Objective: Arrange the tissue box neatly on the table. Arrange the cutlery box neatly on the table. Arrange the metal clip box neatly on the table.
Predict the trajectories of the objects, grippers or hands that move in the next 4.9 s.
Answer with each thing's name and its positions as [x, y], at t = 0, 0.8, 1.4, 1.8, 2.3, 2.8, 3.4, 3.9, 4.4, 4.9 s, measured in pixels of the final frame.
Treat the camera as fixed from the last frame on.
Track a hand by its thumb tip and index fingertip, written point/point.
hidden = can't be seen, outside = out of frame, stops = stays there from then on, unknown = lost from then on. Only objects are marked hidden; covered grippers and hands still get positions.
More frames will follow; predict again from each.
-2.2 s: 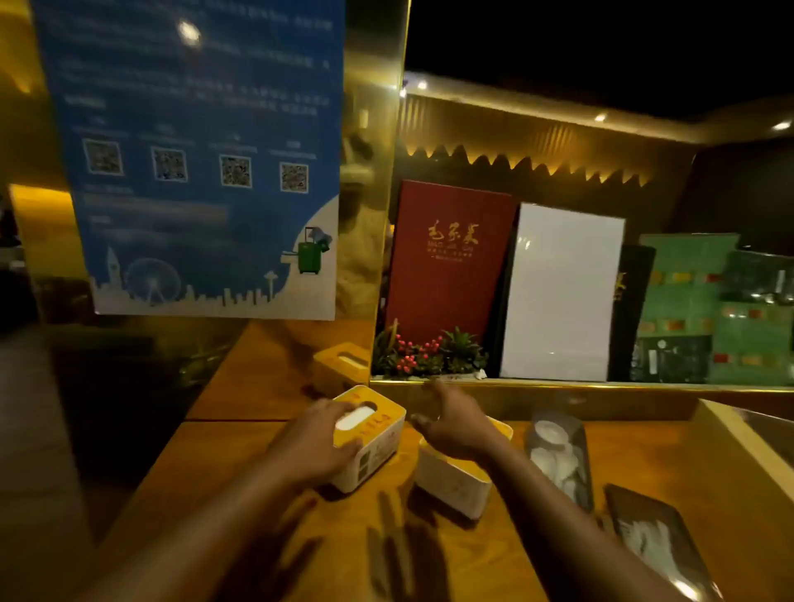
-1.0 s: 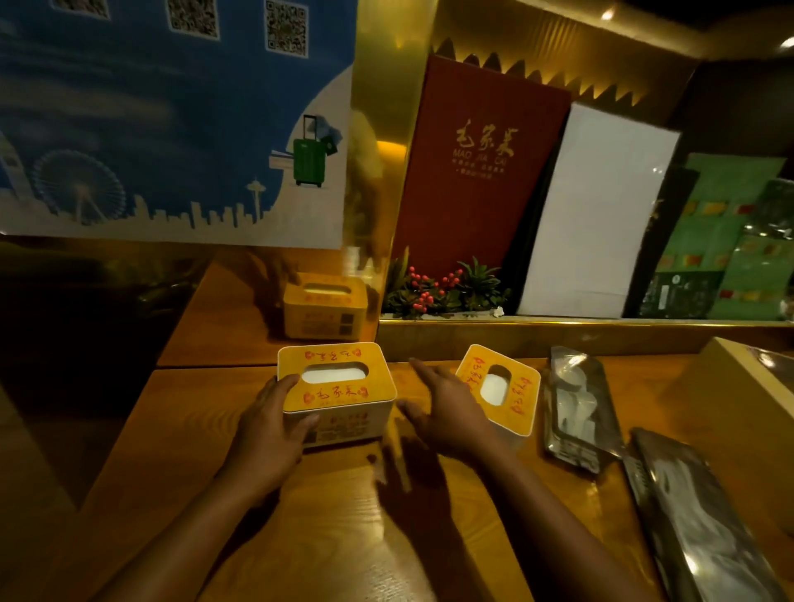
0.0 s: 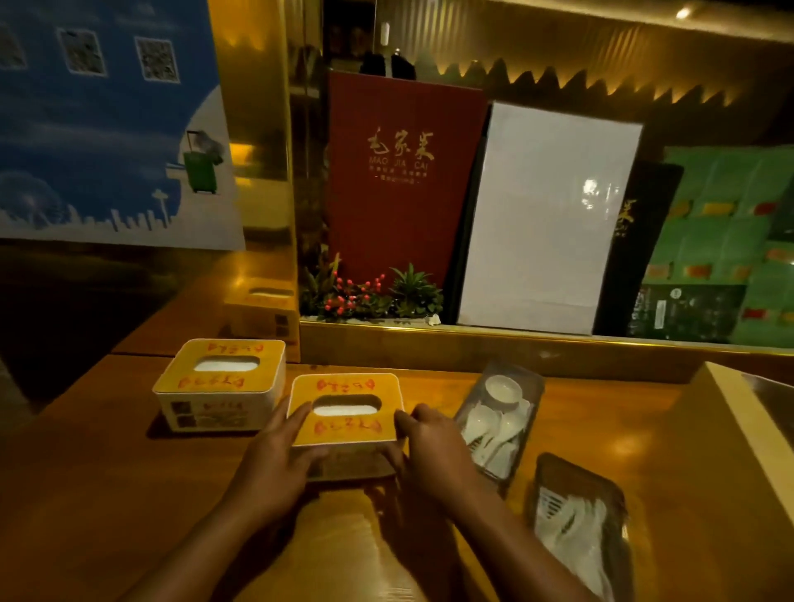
clear cutlery box with spoons and small cup: [498, 425] [459, 430] [442, 432] stops
clear cutlery box with spoons and dish: [578, 528] [578, 528] [566, 588] [578, 587] [567, 505] [579, 501] [564, 502] stops
wooden clear-lidded box of metal tongs: [738, 459] [738, 459] [738, 459] [738, 459] [738, 459] [738, 459] [727, 484] [679, 456] [645, 429] [633, 424]
left hand: [322, 447]/[312, 394] [455, 555]/[447, 493] outside/[521, 556] outside/[548, 542] [579, 545]/[552, 478] [572, 535]/[557, 493] outside outside [724, 472]/[692, 420] [685, 459]/[643, 411]
right hand: [383, 446]/[398, 428] [478, 485]/[458, 422] [513, 524]/[525, 471] outside [611, 601]/[596, 522] outside/[672, 514] outside outside outside outside

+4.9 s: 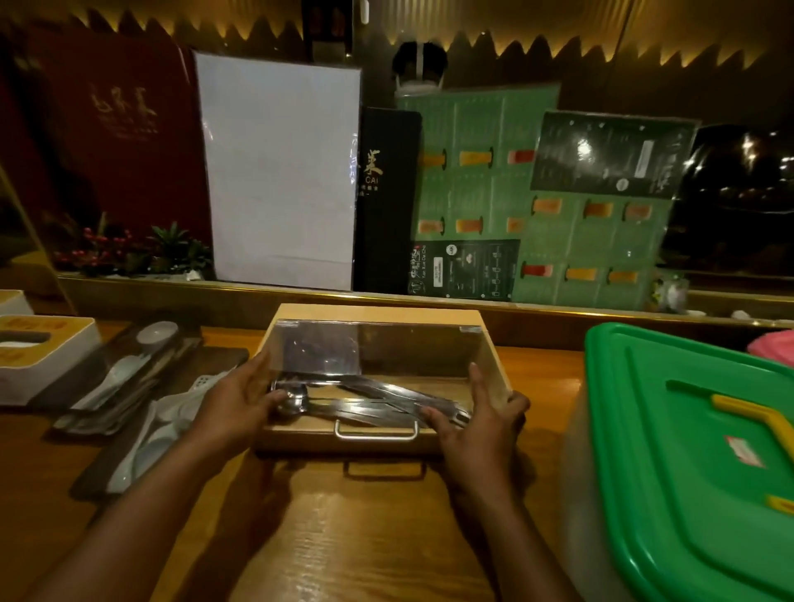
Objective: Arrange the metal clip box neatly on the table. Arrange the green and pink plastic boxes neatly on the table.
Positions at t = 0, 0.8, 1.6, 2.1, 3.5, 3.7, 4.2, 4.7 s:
green-lidded plastic box: [695, 459] [770, 563] [683, 427] [661, 408] stops
pink-lidded plastic box: [775, 348] [775, 348] [775, 348] outside outside outside outside outside
left hand: [281, 392]/[264, 348] outside/[585, 511] [686, 467]/[605, 400] outside outside outside outside outside
right hand: [427, 408]/[476, 362] outside [787, 485]/[770, 412] outside outside outside outside outside

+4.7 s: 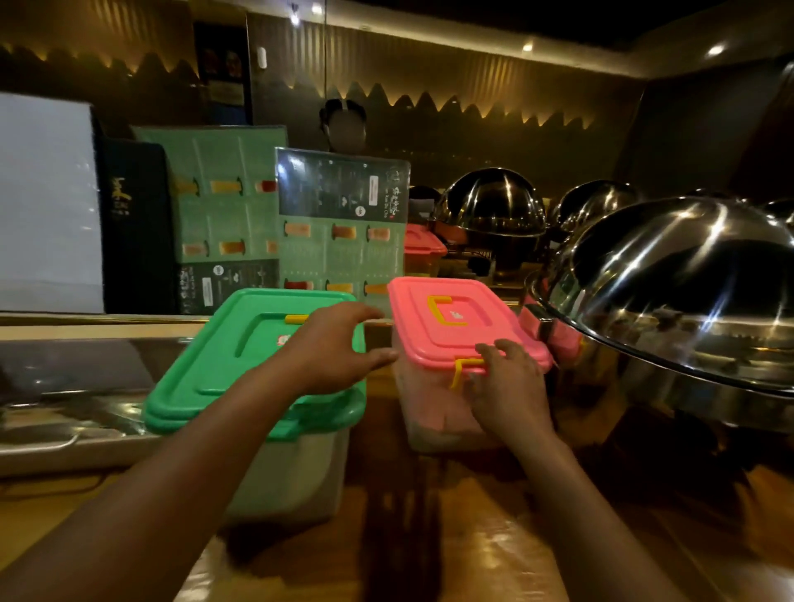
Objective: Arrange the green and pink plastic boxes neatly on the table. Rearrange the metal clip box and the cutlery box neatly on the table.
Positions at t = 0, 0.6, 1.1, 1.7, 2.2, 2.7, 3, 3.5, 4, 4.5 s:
wooden clear-lidded box of metal tongs: [81, 397] [81, 397] [81, 397] [81, 397] [81, 397] [81, 397] [89, 401] [148, 387] [180, 379] [187, 370]
green-lidded plastic box: [267, 391] [272, 388] [312, 366] [330, 353] [336, 355] [343, 354] stops
left hand: [396, 356]/[383, 313] [192, 462]/[219, 340] [244, 422]/[261, 323] [284, 395]/[274, 315] [273, 400]/[267, 318] [3, 416]/[10, 356] outside [26, 406]/[22, 349] [77, 391]/[69, 336] [55, 388]/[58, 338]
right hand: [468, 378]/[477, 346] [240, 443]/[341, 376] [294, 399]/[379, 353] [326, 374]/[392, 335] [333, 377]/[396, 337] [136, 393]/[156, 368] [133, 417]/[170, 383] [205, 425]/[224, 386] [237, 419]/[245, 375] [200, 410]/[231, 362]

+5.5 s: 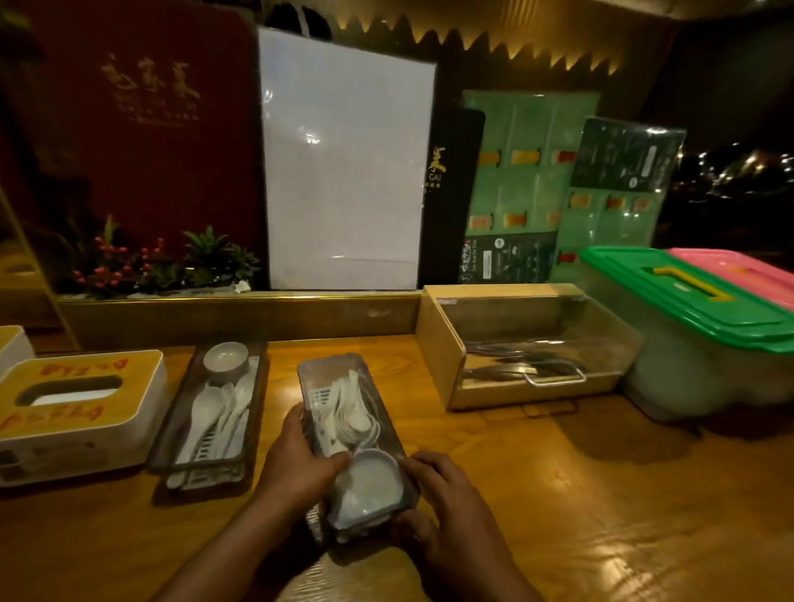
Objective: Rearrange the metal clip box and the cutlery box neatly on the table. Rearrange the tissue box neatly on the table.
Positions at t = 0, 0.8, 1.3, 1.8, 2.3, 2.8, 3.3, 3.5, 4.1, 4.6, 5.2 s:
yellow-topped tissue box: [77, 413] [77, 413] [77, 413] [77, 413] [77, 413] [77, 413] [77, 413] [77, 413] [77, 413] [80, 412] [199, 377]
clear cutlery box with spoons and small cup: [213, 412] [213, 412] [213, 412] [213, 412] [232, 398] [303, 393] [338, 379] [348, 377] [350, 373] [349, 379] [349, 379]
clear cutlery box with spoons and dish: [355, 441] [418, 383] [412, 368] [420, 356] [397, 367] [395, 358] [404, 364] [407, 363] [412, 358] [413, 368] [413, 368]
left hand: [352, 458]/[314, 400] [408, 394]/[398, 356] [397, 365]/[380, 350] [358, 374]/[345, 352] [224, 395]/[204, 360] [289, 393]/[261, 357] [323, 382]/[312, 342] [331, 380]/[325, 344] [325, 362]/[296, 340] [120, 380]/[120, 345] [141, 388]/[120, 347]
right hand: [392, 514]/[391, 464] [428, 465]/[436, 418] [420, 431]/[424, 394] [370, 423]/[381, 391] [230, 465]/[238, 419] [360, 433]/[384, 385] [409, 415]/[412, 378] [407, 415]/[411, 377] [378, 422]/[404, 371] [145, 439]/[165, 381] [193, 393]/[225, 363]

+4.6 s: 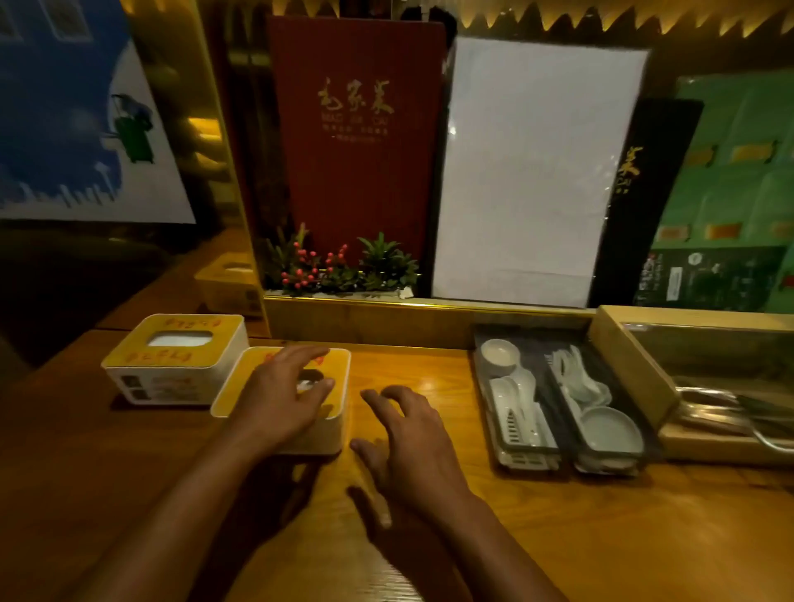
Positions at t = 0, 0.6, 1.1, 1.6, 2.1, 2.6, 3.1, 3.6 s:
yellow-topped tissue box: [177, 356] [177, 356] [177, 356] [177, 356] [191, 355] [239, 358] [318, 363] [334, 347]
yellow-topped tissue box: [285, 397] [376, 379] [425, 351] [427, 345] stops
left hand: [333, 378]/[330, 345] [338, 386]/[318, 344] [396, 354]/[379, 331] [379, 359]/[365, 317] [156, 348]/[147, 321] [190, 364]/[186, 333] [273, 374]/[270, 338] [296, 355]/[292, 324]
right hand: [355, 438]/[367, 385] [381, 397]/[405, 370] [442, 365]/[462, 341] [423, 362]/[446, 328] [191, 383]/[219, 333] [254, 373]/[271, 338] [334, 391]/[348, 354] [347, 369]/[367, 339]

